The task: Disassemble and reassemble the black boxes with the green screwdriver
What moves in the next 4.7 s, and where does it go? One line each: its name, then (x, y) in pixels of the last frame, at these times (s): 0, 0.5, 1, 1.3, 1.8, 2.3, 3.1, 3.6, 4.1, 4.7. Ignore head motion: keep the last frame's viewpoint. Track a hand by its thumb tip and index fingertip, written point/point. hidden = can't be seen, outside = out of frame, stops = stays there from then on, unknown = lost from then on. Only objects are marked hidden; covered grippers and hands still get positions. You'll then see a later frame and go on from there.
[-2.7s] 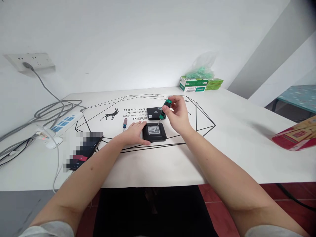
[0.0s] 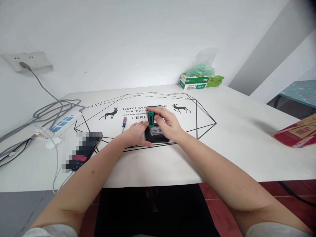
green and black screwdriver: (151, 120) (150, 120) (152, 120) (151, 120) (151, 120) (152, 119) (153, 119) (154, 119) (149, 121) (161, 108)
right hand: (156, 115)/(146, 110) (151, 117)/(148, 111) (153, 117)/(150, 111) (150, 119)/(149, 112) (153, 115)/(151, 109) (152, 116)/(150, 111) (147, 121)/(150, 112) (148, 121)/(151, 113) (146, 124)/(148, 113) (158, 109)/(163, 98)

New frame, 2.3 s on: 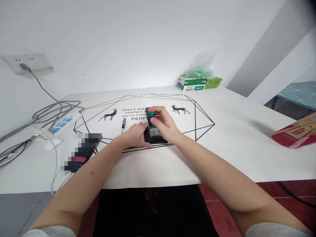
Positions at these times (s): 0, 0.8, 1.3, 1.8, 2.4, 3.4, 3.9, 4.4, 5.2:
green and black screwdriver: (151, 120) (152, 120) (152, 120) (148, 122) (160, 110) (155, 116) stops
black square box with label: (156, 134) (155, 134) (155, 134) (157, 135) (159, 136) (162, 139) stops
right hand: (151, 118)/(149, 112) (146, 122)/(149, 114) (147, 122)/(150, 114) (145, 126)/(147, 115) (157, 110)/(162, 100) (153, 115)/(154, 108) (157, 113)/(157, 106) (159, 110)/(155, 106) (155, 112)/(155, 107)

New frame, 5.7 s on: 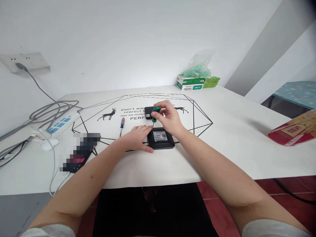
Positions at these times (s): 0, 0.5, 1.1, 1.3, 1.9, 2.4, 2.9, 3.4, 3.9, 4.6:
green and black screwdriver: (155, 115) (154, 116) (156, 115) (154, 114) (155, 116) (154, 115) (154, 115) (166, 108) (176, 129) hidden
black square box with label: (161, 138) (161, 138) (161, 138) (161, 138) (161, 138) (161, 138) (161, 138) (161, 138) (155, 125) (130, 115)
left hand: (155, 152)/(154, 127) (154, 152)/(154, 128) (155, 152)/(154, 128) (154, 152)/(154, 128) (154, 152)/(155, 127) (155, 152)/(154, 128) (154, 152)/(154, 128) (161, 151)/(158, 127) (155, 131)/(153, 121) (133, 112)/(128, 112)
right hand: (151, 112)/(153, 107) (150, 115)/(151, 107) (151, 114)/(155, 105) (152, 113)/(155, 106) (149, 116)/(153, 108) (151, 114)/(152, 106) (150, 115)/(154, 107) (163, 103)/(168, 98) (168, 122)/(169, 119) (159, 120)/(163, 117)

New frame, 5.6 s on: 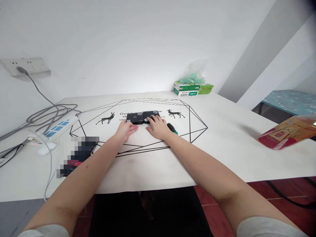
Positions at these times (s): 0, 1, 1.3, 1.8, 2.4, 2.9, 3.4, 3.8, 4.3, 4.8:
green and black screwdriver: (171, 128) (171, 128) (171, 128) (171, 128) (174, 129) (160, 109) (156, 113) (156, 113) (154, 116) (155, 116)
black square box with label: (151, 116) (150, 116) (152, 114) (138, 123) (150, 139) (150, 137) stops
left hand: (135, 124)/(126, 119) (133, 121)/(127, 117) (134, 123)/(128, 117) (147, 133)/(133, 111) (153, 151)/(153, 129) (154, 150)/(153, 129) (150, 150)/(152, 130) (151, 151)/(153, 130) unknown
right hand: (147, 127)/(148, 118) (145, 121)/(150, 116) (151, 116)/(155, 113) (148, 114)/(135, 121) (169, 131)/(172, 127) (157, 109)/(159, 100) (153, 114)/(154, 105) (153, 113)/(154, 105) (150, 116)/(151, 109) (153, 110)/(155, 109)

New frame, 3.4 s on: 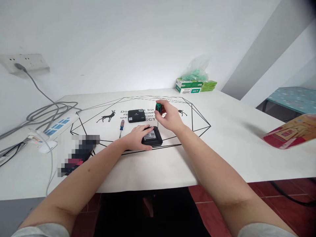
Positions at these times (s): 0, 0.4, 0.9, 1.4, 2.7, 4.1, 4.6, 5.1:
right hand: (154, 112)/(155, 103) (155, 111)/(156, 103) (151, 115)/(152, 107) (154, 108)/(156, 107) (158, 109)/(157, 104) stops

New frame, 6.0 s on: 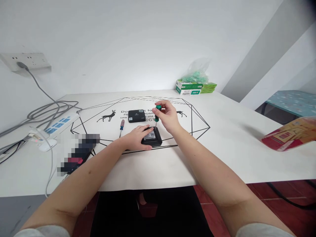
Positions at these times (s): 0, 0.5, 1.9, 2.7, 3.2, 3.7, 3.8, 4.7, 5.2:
green and black screwdriver: (157, 114) (158, 113) (158, 112) (157, 113) (159, 111) (158, 109) (159, 109) (156, 112) (151, 116)
black square box with label: (151, 136) (151, 136) (151, 137) (151, 137) (151, 136) (150, 136) (150, 136) (157, 138) (158, 139)
left hand: (151, 149)/(153, 129) (152, 149)/(153, 129) (151, 149)/(152, 129) (150, 149)/(153, 129) (151, 147)/(152, 129) (140, 126)/(141, 129) (136, 125)/(138, 129) (154, 150)/(150, 130) (154, 152)/(149, 128)
right hand: (152, 109)/(156, 105) (154, 107)/(156, 105) (154, 109)/(157, 103) (154, 110)/(155, 102) (156, 107)/(159, 100) (158, 104)/(162, 99) (158, 103)/(163, 99) (154, 108)/(158, 103) (150, 113)/(150, 107)

